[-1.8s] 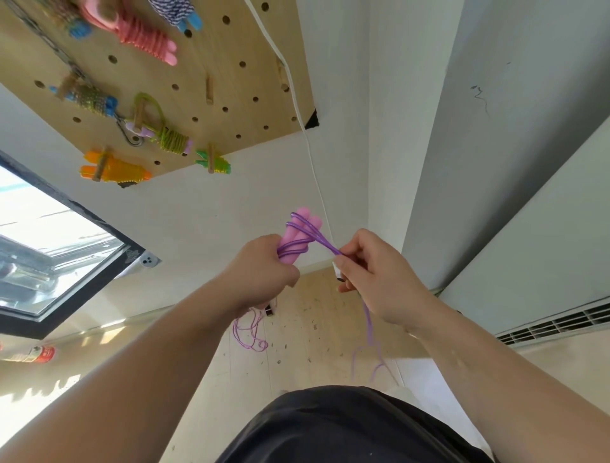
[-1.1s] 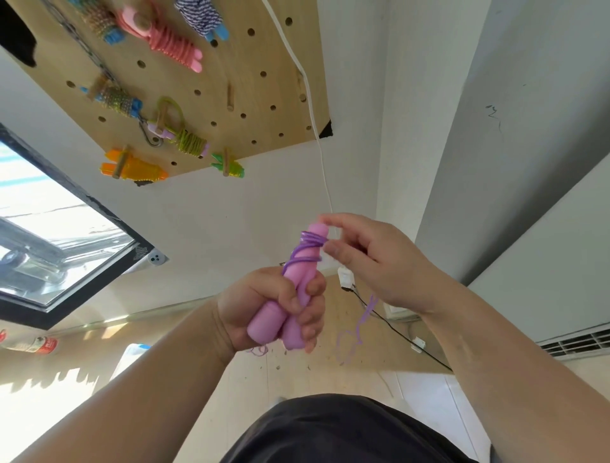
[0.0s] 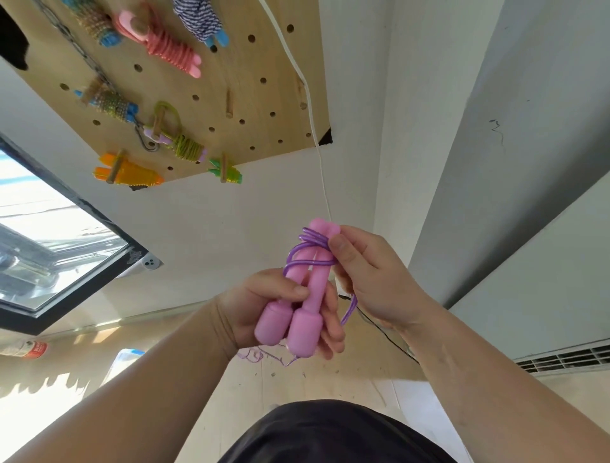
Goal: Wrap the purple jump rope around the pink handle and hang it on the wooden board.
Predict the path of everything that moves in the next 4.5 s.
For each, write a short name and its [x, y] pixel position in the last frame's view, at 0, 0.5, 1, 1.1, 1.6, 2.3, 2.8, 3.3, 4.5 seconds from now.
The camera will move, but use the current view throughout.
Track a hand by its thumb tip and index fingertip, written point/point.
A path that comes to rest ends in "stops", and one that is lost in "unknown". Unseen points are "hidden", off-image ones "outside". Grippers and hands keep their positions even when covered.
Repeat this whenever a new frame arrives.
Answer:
purple jump rope with pink handles: [305, 281] [289, 285] [288, 253] [290, 260] [301, 283] [286, 282] [291, 277] [299, 257] [299, 279]
left hand: [323, 296]/[343, 307] [295, 315]/[292, 310] [291, 276]/[284, 272] [289, 283]/[283, 278] [299, 322]/[306, 312] [300, 301]/[311, 303] [305, 283]/[331, 302] [290, 279]/[295, 257] [315, 290]/[320, 280]
right hand: [332, 232]/[318, 250] [347, 248]/[364, 269] [336, 263]/[331, 278] [337, 266]/[321, 257] [333, 258]/[325, 277] [314, 244]/[296, 243] [301, 225]/[291, 236] [307, 229]/[299, 231] [318, 225]/[306, 239]

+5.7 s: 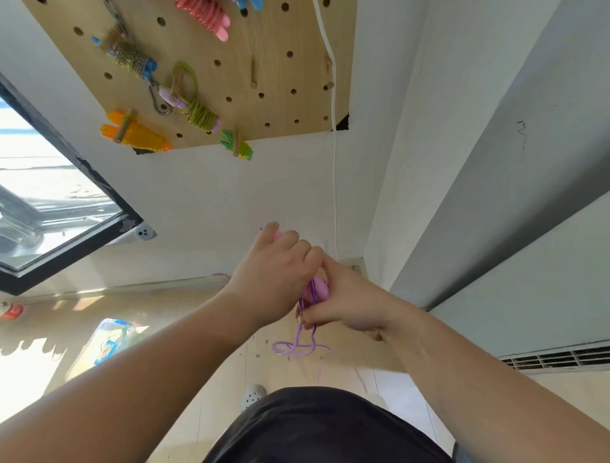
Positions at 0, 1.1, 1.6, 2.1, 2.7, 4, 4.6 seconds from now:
purple jump rope with pink handles: [313, 284] [296, 250] [312, 279] [312, 270] [286, 248] [277, 225] [279, 225]
left hand: [285, 275]/[295, 268] [328, 256]/[320, 269] [304, 308]/[302, 304] [302, 285]/[299, 265] [305, 253]/[302, 249] [302, 203]/[306, 213] [300, 209]/[298, 218]
right hand: [301, 322]/[296, 278] [320, 282]/[320, 294] [323, 284]/[312, 242] [319, 248]/[321, 273] [321, 236]/[314, 246] [308, 239]/[303, 260] [294, 270]/[308, 263]

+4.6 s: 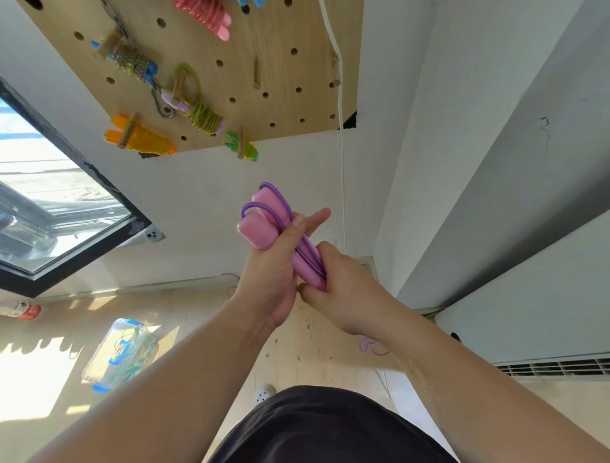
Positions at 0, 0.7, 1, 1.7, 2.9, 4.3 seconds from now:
purple jump rope with pink handles: [284, 236] [317, 272] [325, 272] [322, 276] [344, 318] [311, 250]
left hand: [305, 219]/[304, 228] [290, 268]/[298, 257] [304, 281]/[308, 267] [303, 298]/[301, 287] [312, 337]/[314, 323] [293, 269]/[292, 266]
right hand: [300, 281]/[314, 275] [334, 272]/[340, 268] [349, 274]/[348, 258] [347, 294]/[346, 299] [356, 297]/[357, 300] [314, 251]/[338, 266]

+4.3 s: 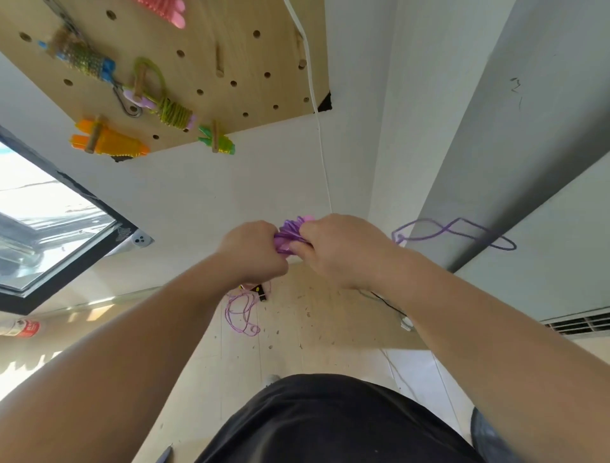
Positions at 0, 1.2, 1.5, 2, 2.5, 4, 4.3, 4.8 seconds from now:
purple jump rope with pink handles: [289, 238] [314, 240] [315, 243] [317, 221] [306, 208] [308, 204] [316, 216] [324, 213]
left hand: [274, 259]/[272, 256] [321, 253]/[316, 247] [320, 242]/[341, 252] [339, 259]/[295, 194] [298, 240]/[304, 215] [306, 249]/[309, 215] [300, 250]/[328, 229] [288, 219]/[305, 207]
right hand: [290, 239]/[316, 251] [325, 220]/[315, 224] [333, 232]/[315, 220] [327, 205]/[328, 224] [335, 206]/[328, 192] [335, 199]/[334, 206] [325, 204]/[327, 195] [329, 196]/[335, 199]

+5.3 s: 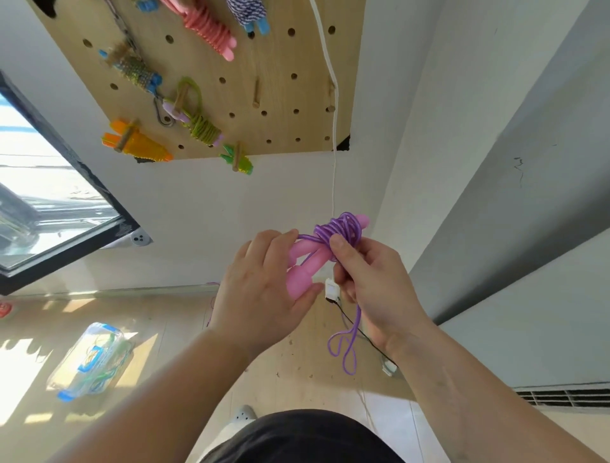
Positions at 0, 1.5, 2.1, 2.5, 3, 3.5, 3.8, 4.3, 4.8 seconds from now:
purple jump rope with pink handles: [323, 248] [160, 238] [174, 229] [167, 215] [153, 206] [183, 202] [180, 206] [169, 214] [149, 206]
left hand: [315, 279]/[290, 236] [141, 238]/[180, 260] [183, 261]/[168, 224] [150, 224]/[162, 226] [131, 208]/[166, 214] [153, 207]/[195, 232] [180, 236]/[167, 207] [154, 222]/[178, 230] [126, 209]/[168, 214]
right hand: [335, 237]/[335, 263] [173, 231]/[177, 243] [177, 213]/[182, 239] [181, 217]/[192, 240] [168, 224]/[157, 233] [181, 207]/[184, 198] [173, 211]/[187, 208] [186, 214]/[181, 220] [169, 211]/[168, 205]

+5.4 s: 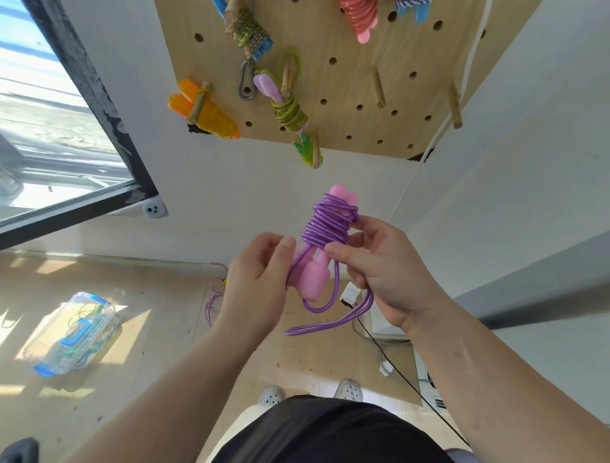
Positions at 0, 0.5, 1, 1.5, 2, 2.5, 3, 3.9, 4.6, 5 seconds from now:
purple jump rope with pink handles: [321, 242] [327, 226] [315, 215] [326, 223] [342, 218] [334, 219] [340, 223] [329, 210] [279, 182] [310, 226]
left hand: [293, 239]/[297, 251] [339, 266]/[323, 253] [292, 220]/[327, 237] [298, 223]/[346, 239] [343, 266]/[326, 231] [321, 217]/[355, 237] [318, 225]/[313, 217] [293, 212]/[327, 217] [258, 180]/[274, 193] [306, 234]/[293, 241]
right hand: [328, 245]/[329, 224] [338, 234]/[343, 209] [328, 226]/[339, 239] [333, 228]/[340, 197] [336, 222]/[350, 202] [348, 231]/[343, 206] [352, 227]/[352, 205] [353, 253]/[359, 225] [392, 219]/[370, 203] [354, 208]/[326, 200]

